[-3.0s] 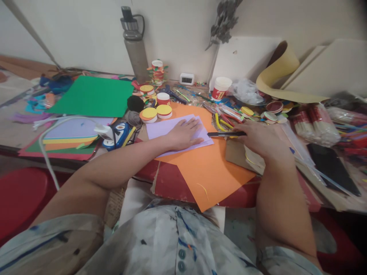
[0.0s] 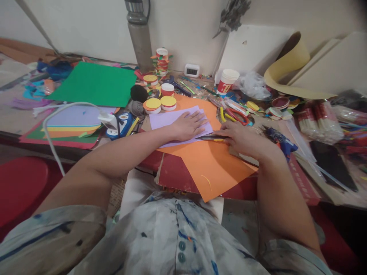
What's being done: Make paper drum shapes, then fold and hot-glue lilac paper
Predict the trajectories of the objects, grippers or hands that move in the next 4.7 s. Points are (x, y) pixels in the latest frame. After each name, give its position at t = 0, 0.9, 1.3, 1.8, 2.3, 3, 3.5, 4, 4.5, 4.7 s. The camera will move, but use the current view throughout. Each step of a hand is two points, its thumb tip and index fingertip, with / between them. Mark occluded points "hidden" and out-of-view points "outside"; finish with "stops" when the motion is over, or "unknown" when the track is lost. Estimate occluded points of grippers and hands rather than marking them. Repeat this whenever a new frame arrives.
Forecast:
lilac paper: (178, 127) (178, 127) (181, 129) (183, 128) stops
black and yellow utility knife: (215, 138) (207, 140) (208, 139) (204, 141) (197, 144) (188, 146) (183, 149) (177, 154) (234, 131) (237, 132)
left hand: (203, 129)/(207, 121) (204, 129)/(207, 121) (196, 126)/(204, 118) (198, 128)/(207, 120) (199, 129)/(207, 120) (198, 129)/(207, 122) (198, 129)/(208, 122) (198, 129)/(207, 122) (201, 132)/(207, 120) (201, 132)/(207, 119)
right hand: (225, 141)/(211, 137) (217, 142)/(202, 140) (217, 140)/(206, 139) (212, 143)/(200, 141) (203, 147)/(191, 143) (195, 149)/(183, 146) (189, 151)/(177, 148) (190, 155)/(177, 154) (246, 137)/(236, 133) (253, 136)/(242, 133)

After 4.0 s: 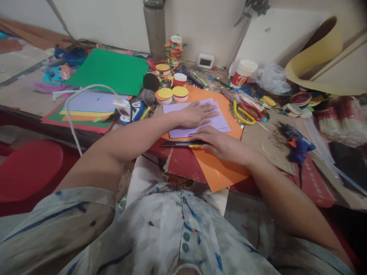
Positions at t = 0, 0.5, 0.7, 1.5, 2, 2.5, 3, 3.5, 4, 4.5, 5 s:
black and yellow utility knife: (186, 144) (247, 125) (250, 126) (252, 128) (252, 128) (252, 128) (252, 127) (251, 129) stops
right hand: (199, 146)/(186, 144) (260, 131)/(248, 126) (268, 131)/(255, 127) (269, 133)/(257, 129) (270, 131)/(258, 128) (271, 132)/(258, 128) (271, 132)/(258, 128) (269, 133)/(258, 129) (269, 134)/(259, 129) (270, 134)/(259, 129) (266, 135)/(253, 132)

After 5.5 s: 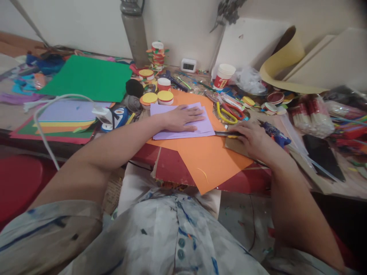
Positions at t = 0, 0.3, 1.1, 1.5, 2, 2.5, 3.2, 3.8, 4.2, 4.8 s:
black and yellow utility knife: (231, 134) (230, 135) (230, 137) (228, 137) (221, 139) (213, 140) (200, 141) (191, 141) (186, 142) (178, 142)
right hand: (238, 135)/(226, 133) (237, 137)/(225, 134) (237, 139)/(225, 136) (237, 140)/(225, 137) (227, 141)/(219, 139) (221, 141)/(209, 139) (207, 143)/(195, 140) (200, 144)/(188, 140) (195, 144)/(183, 140) (186, 145)/(174, 142)

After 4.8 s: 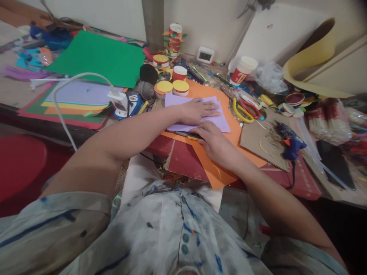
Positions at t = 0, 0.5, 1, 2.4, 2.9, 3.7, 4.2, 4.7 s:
lilac paper: (196, 115) (195, 115) (193, 117) (191, 128) (193, 130) (190, 122) (189, 117) (204, 100)
black and yellow utility knife: (191, 135) (189, 135) (224, 118) hidden hidden hidden hidden hidden
left hand: (207, 124)/(220, 117) (208, 124)/(220, 116) (210, 112)/(219, 108) (204, 114)/(204, 109) (198, 116)/(198, 108) (197, 108)/(198, 105) (197, 97)/(197, 98) (208, 74)/(205, 77)
right hand: (199, 139)/(186, 135) (199, 139)/(185, 136) (233, 129)/(223, 120) (211, 118)/(217, 117) (214, 119)/(221, 119) (222, 112)/(225, 107) (213, 117)/(218, 117) (243, 92)/(245, 90)

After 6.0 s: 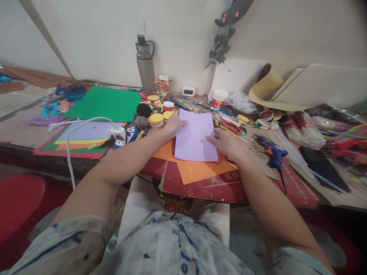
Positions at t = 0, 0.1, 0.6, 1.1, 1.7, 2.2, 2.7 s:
left hand: (188, 124)/(186, 115) (188, 125)/(185, 116) (187, 127)/(185, 118) (187, 128)/(185, 116) (188, 124)/(188, 112) (192, 115)/(190, 128) unknown
right hand: (208, 136)/(209, 134) (214, 132)/(214, 132) (231, 143)/(231, 139) unknown

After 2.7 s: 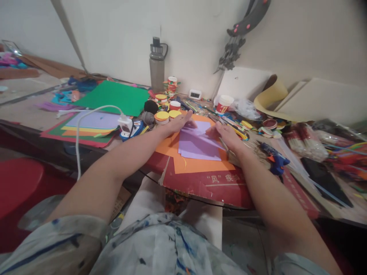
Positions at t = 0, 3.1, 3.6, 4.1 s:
lilac paper: (200, 141) (203, 132) stops
blue hot glue gun: (275, 159) (286, 152) (260, 146) (232, 139)
right hand: (214, 122)/(209, 136) (281, 164)/(285, 162) unknown

